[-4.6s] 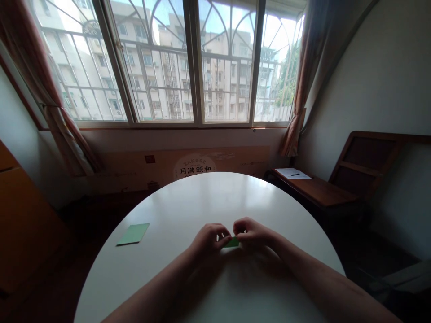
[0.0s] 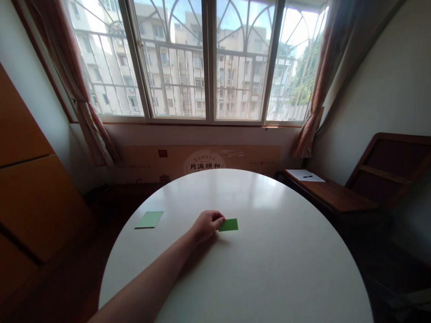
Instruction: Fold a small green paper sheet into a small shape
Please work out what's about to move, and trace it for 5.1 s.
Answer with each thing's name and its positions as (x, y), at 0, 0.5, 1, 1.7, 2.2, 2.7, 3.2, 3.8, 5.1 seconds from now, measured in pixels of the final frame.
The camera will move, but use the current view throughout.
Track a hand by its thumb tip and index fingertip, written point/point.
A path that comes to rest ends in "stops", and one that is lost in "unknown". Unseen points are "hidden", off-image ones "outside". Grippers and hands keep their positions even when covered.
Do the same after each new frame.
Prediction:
small folded green paper sheet: (228, 224) (228, 225) (229, 225) (234, 222) (238, 230) (243, 230) (244, 239) (242, 238) (235, 229)
left hand: (226, 219)/(225, 225) (225, 220)/(225, 225) (225, 220)/(225, 225) (233, 214)/(231, 222) (236, 222)/(235, 229) (239, 223)/(237, 229) (241, 228)/(238, 236) (240, 225)/(238, 234) (235, 229)/(236, 229)

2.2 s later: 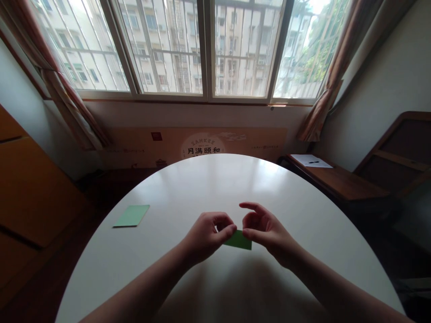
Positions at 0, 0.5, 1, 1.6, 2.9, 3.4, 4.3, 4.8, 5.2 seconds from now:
small folded green paper sheet: (238, 240) (244, 240) (247, 253) (243, 250) (234, 238) (237, 242) (241, 227) (236, 227) (236, 236)
left hand: (236, 227)/(233, 236) (240, 231)/(237, 237) (242, 237)/(238, 247) (241, 234)/(237, 244) (233, 237)/(235, 238) (230, 242)/(229, 243) (226, 218)/(224, 222) (235, 222)/(233, 230) (242, 228)/(237, 241)
right hand: (242, 232)/(239, 207) (246, 235)/(244, 197) (242, 242)/(243, 197) (242, 242)/(240, 200) (239, 235)/(239, 238) (240, 238)/(240, 243) (248, 222)/(248, 228) (241, 227)/(246, 224) (242, 228)/(245, 227)

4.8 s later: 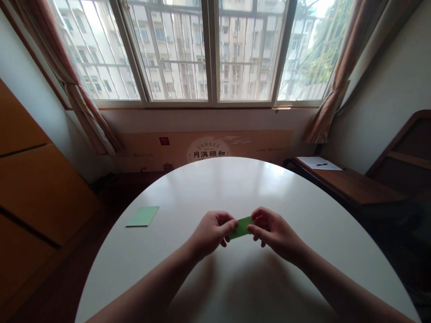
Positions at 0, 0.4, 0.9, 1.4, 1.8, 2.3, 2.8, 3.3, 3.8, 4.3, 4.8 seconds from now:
small folded green paper sheet: (241, 227) (241, 236) (235, 235) (234, 238) (234, 239) (233, 238) (235, 238) (233, 239) (234, 240) (237, 237) (242, 244)
left hand: (240, 222)/(239, 230) (247, 228)/(242, 240) (241, 223)/(241, 237) (240, 231)/(239, 238) (241, 232)/(240, 239) (241, 231)/(238, 240) (241, 230)/(240, 239) (241, 232)/(241, 238) (243, 231)/(240, 239) (239, 229)/(237, 231) (233, 239)/(239, 242)
right hand: (246, 227)/(251, 225) (247, 228)/(250, 227) (246, 237)/(245, 234) (244, 241)/(243, 238) (243, 234)/(244, 235) (240, 238)/(242, 237) (243, 231)/(242, 235) (243, 239)/(243, 237) (243, 239)/(243, 238) (241, 238)/(243, 235) (246, 245)/(240, 237)

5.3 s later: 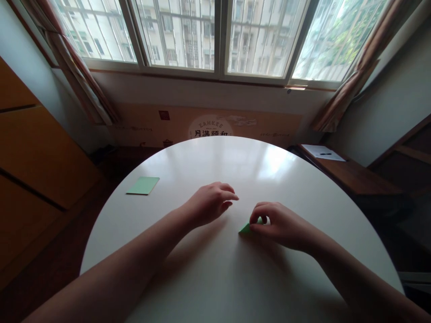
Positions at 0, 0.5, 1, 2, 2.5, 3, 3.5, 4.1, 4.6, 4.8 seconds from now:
small folded green paper sheet: (247, 229) (253, 235) stops
left hand: (229, 202)/(239, 202) (279, 306)/(273, 288) (266, 275)/(267, 253) (268, 275)/(268, 254) (270, 274)/(268, 255) (270, 277)/(268, 256) (267, 270)/(269, 252) (269, 275)/(269, 254) (269, 271)/(268, 253) (268, 266)/(270, 251)
right hand: (252, 228)/(252, 232) (263, 238)/(262, 244) (259, 234)/(258, 238) (257, 230)/(258, 235) stops

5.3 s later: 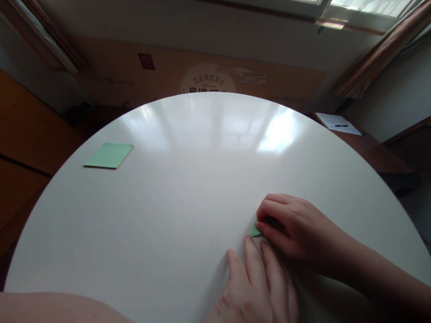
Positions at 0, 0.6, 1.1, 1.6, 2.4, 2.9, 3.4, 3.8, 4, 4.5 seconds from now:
left hand: (273, 280)/(282, 258) (280, 285)/(286, 271) (281, 289)/(290, 272) (279, 286)/(292, 277) (280, 290)/(290, 278) (281, 290)/(292, 275) (278, 293)/(290, 276) (277, 292)/(290, 273) (279, 294)/(290, 274) (280, 293)/(290, 275)
right hand: (263, 223)/(265, 230) (263, 224)/(265, 231) (263, 224)/(264, 232) (264, 223)/(264, 231) (264, 225)/(266, 233) (263, 224)/(261, 228) (268, 223)/(265, 229) (271, 235)/(258, 237) (270, 233)/(259, 236) (271, 235)/(258, 241)

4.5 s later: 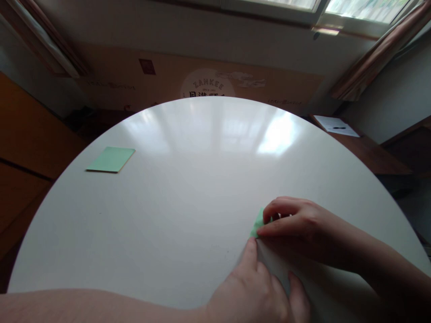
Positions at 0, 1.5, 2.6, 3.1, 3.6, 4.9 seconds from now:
left hand: (280, 294)/(289, 276) (281, 298)/(290, 277) (271, 295)/(288, 276) (270, 301)/(289, 277) (270, 298)/(288, 275) (270, 293)/(287, 272)

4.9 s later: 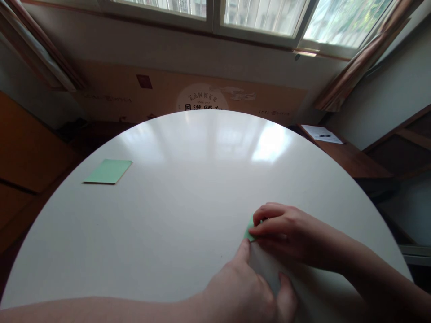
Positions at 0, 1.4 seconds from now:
small folded green paper sheet: (250, 231) (251, 222)
left hand: (264, 296)/(279, 275) (263, 265)/(262, 240)
right hand: (260, 241)/(249, 243) (270, 230)/(269, 230)

